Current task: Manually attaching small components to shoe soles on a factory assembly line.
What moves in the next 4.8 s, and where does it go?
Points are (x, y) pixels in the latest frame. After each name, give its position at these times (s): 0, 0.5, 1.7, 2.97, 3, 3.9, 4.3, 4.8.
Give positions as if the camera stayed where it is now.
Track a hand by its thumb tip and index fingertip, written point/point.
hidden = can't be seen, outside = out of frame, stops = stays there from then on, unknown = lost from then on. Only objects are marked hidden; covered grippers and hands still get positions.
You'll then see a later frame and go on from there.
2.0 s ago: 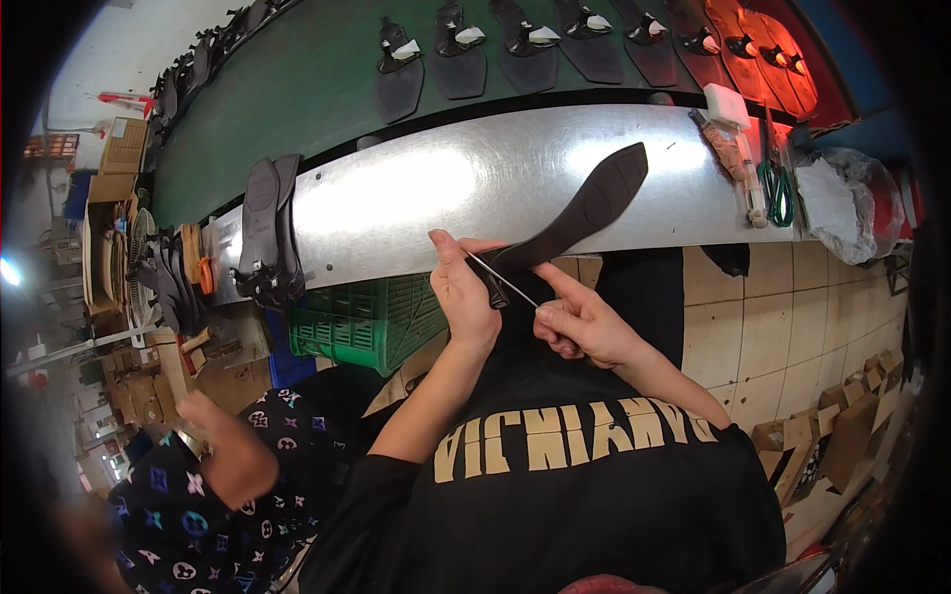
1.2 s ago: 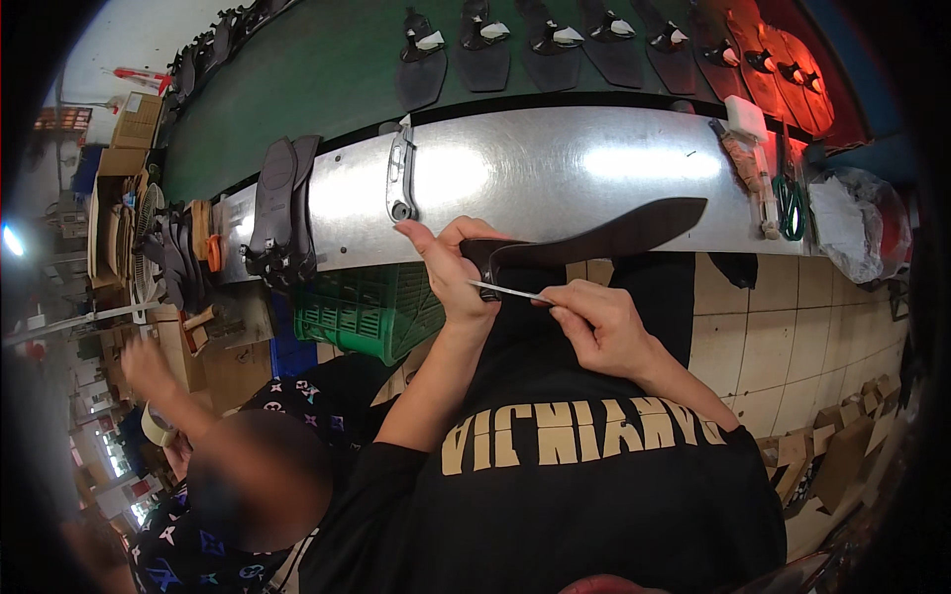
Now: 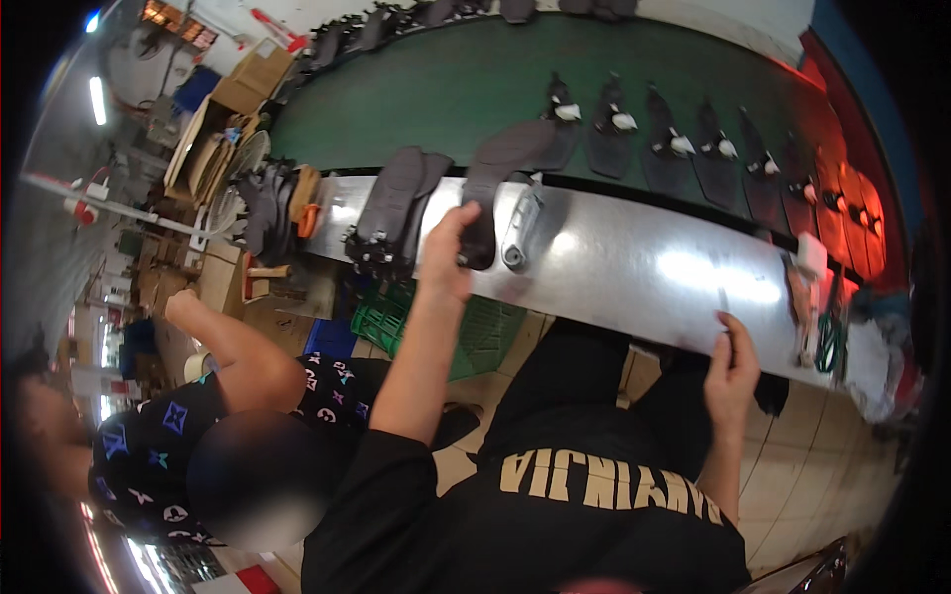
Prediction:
thin metal file with wooden handle: (728, 330) (783, 313) stops
black shoe sole with heel: (490, 175) (389, 185) stops
black shoe sole with heel: (559, 125) (559, 125) (677, 297) (652, 373) (652, 373) (653, 375) (654, 377) (655, 391)
left hand: (467, 204)/(470, 208) (366, 167)/(347, 162) (652, 288)/(664, 264) (609, 356)/(623, 326) (610, 356)/(624, 326) (613, 357)/(626, 330) (613, 362)/(628, 334) (606, 374)/(632, 348)
right hand: (720, 337)/(717, 321) (785, 321)/(794, 299) (748, 317)/(731, 276) (649, 402)/(666, 351) (649, 402)/(665, 351) (651, 402)/(664, 353) (655, 401)/(666, 352) (653, 402)/(663, 360)

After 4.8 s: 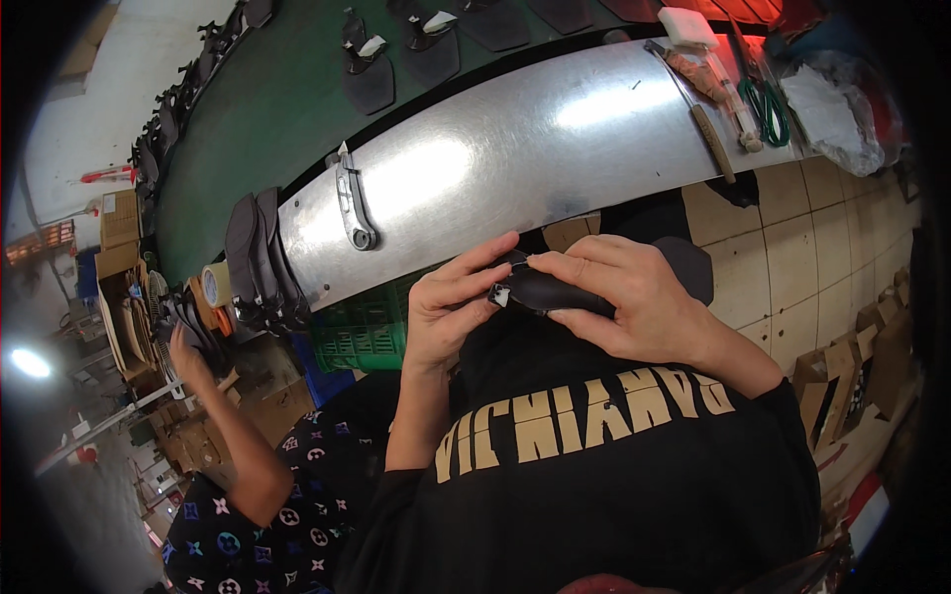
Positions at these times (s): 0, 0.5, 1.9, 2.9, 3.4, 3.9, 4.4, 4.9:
black shoe sole with heel: (572, 291) (577, 285) (581, 288) (567, 285) (581, 286) (577, 293) (570, 273) (503, 185)
left hand: (500, 308)/(507, 266) (505, 300)/(517, 256) (515, 294)/(529, 248) (496, 268)/(515, 232) (503, 283)/(532, 272) (521, 287)/(526, 288) (494, 295)/(496, 281) (454, 253)/(467, 238)
right hand: (566, 313)/(543, 263) (567, 304)/(544, 255) (571, 317)/(553, 299) (557, 317)/(550, 296) (556, 298)/(570, 287) (551, 303)/(559, 286) (539, 296)/(545, 282) (688, 122)/(689, 96)

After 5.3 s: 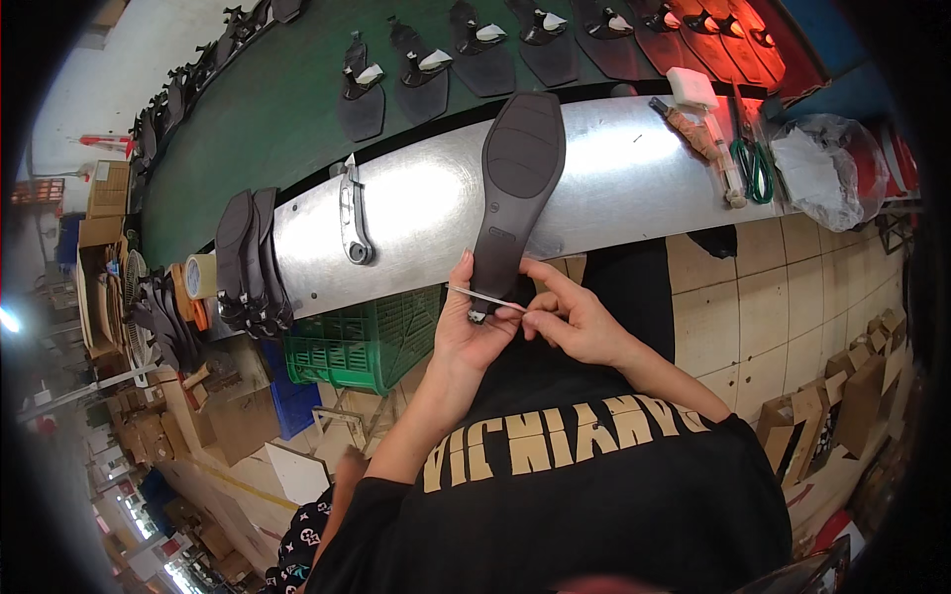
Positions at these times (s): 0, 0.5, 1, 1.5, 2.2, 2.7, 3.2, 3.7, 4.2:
thin metal file with wooden handle: (528, 310) (541, 290) (538, 297) (518, 324) (517, 327) (591, 241) (682, 168) stops
black shoe sole with heel: (511, 200) (523, 211) (556, 239) (556, 243) (416, 230) (251, 213) (235, 248) stops
black shoe sole with heel: (360, 94) (360, 94) (360, 94) (360, 94) (360, 94) (360, 94) (360, 94) (352, 103) (349, 67)
left hand: (460, 254)/(483, 258) (459, 252)/(485, 261) (389, 271)/(473, 282) (358, 275)/(454, 283) (425, 243)/(452, 282) (247, 226)/(256, 231) (212, 228)/(194, 230) (352, 90)/(339, 80) (348, 77)/(337, 72)
right hand: (533, 318)/(515, 271) (543, 299)/(519, 273) (539, 302)/(510, 294) (534, 331)/(518, 324) (521, 336)/(524, 332) (596, 248)/(588, 246) (685, 176)/(684, 149) (686, 175)/(688, 138) (656, 188)/(650, 161)

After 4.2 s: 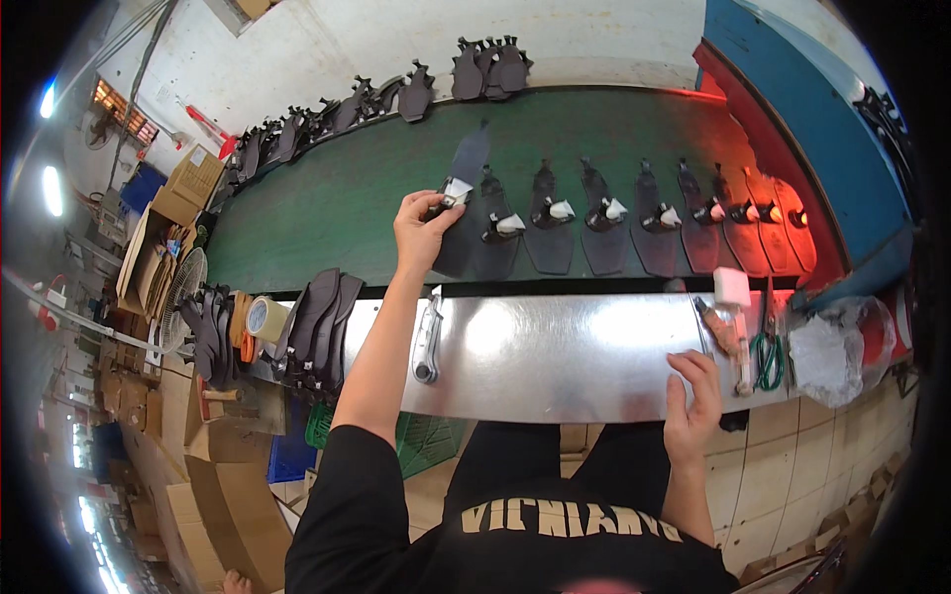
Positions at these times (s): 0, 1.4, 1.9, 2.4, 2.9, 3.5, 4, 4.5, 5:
black shoe sole with heel: (458, 200) (566, 455) (568, 455) (572, 461) (580, 472) (582, 461) (580, 463) stops
left hand: (457, 214)/(449, 205) (522, 449)/(524, 421) (524, 451)/(529, 423) (522, 459)/(531, 431) (515, 469)/(536, 445) (524, 448)/(548, 420) (527, 451)/(544, 421) (523, 450)/(544, 424) (525, 445)/(543, 432)
right hand: (674, 380)/(675, 359) (568, 479)/(571, 438) (572, 478)/(573, 440) (574, 476)/(571, 441) (568, 486)/(569, 451) (572, 466)/(573, 444) (560, 481)/(558, 465) (553, 482)/(557, 468) (565, 468)/(576, 457)

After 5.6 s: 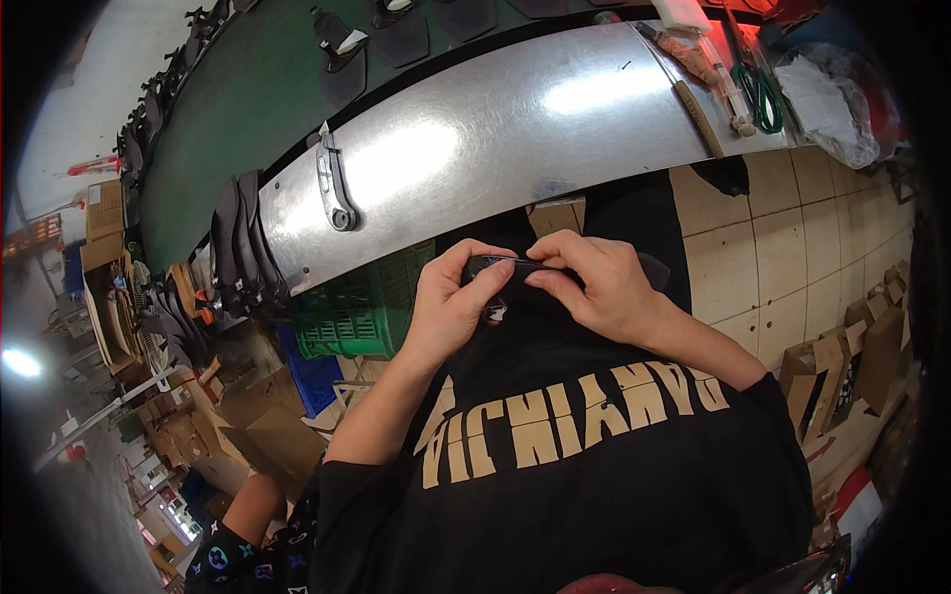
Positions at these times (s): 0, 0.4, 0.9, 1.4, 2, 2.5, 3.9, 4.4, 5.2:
thin metal file with wooden handle: (679, 88) (679, 88) (662, 94) (520, 243) (520, 258) (523, 236) (512, 246) (491, 253) (689, 96)
black shoe sole with heel: (559, 269) (553, 240) (484, 157) (498, 136) (531, 156) (533, 189) (505, 150) (521, 156) (222, 240)
left hand: (509, 265)/(512, 261) (485, 254)/(481, 244) (427, 219)/(448, 207) (438, 195)/(464, 192) (398, 194)/(454, 201) (339, 241)/(451, 219) (410, 189)/(474, 198) (470, 196)/(486, 214) (188, 257)/(183, 261)
right hand: (535, 279)/(544, 259) (537, 253)/(548, 236) (664, 111)/(663, 90) (519, 255)/(497, 200) (520, 267)/(503, 216) (532, 248)/(516, 236) (508, 273)/(491, 237) (487, 262)/(467, 234) (677, 101)/(686, 99)

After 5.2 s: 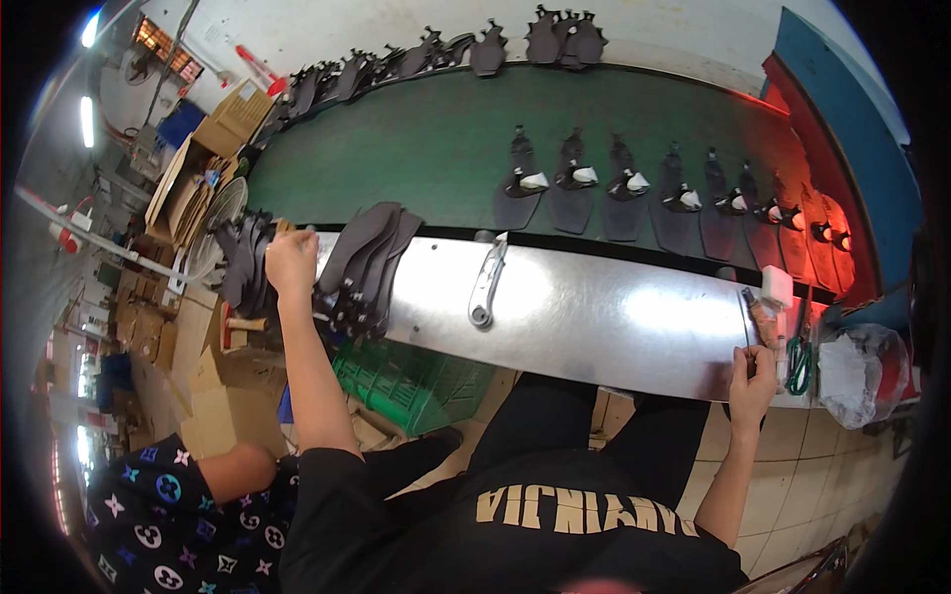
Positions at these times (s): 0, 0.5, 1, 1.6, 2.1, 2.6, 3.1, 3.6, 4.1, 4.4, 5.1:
black shoe sole with heel: (519, 187) (519, 182) (624, 247) (618, 403) (620, 419) (619, 419) (623, 423) (627, 430) (630, 433) (632, 436) (625, 426)
left hand: (324, 236)/(316, 234) (527, 186)/(516, 169) (603, 254)/(604, 239) (589, 402)/(600, 374) (581, 406)/(593, 377) (579, 406)/(592, 378) (580, 414)/(595, 385) (572, 413)/(591, 389) (565, 415)/(594, 392) (565, 420)/(598, 399) (577, 408)/(605, 379)
right hand: (740, 354)/(746, 354) (754, 345)/(762, 320) (720, 345)/(711, 338) (636, 432)/(660, 413) (624, 450)/(636, 407) (621, 450)/(633, 407) (628, 443)/(634, 404) (627, 446)/(636, 406) (624, 442)/(632, 401) (621, 445)/(629, 405) (616, 433)/(613, 418)

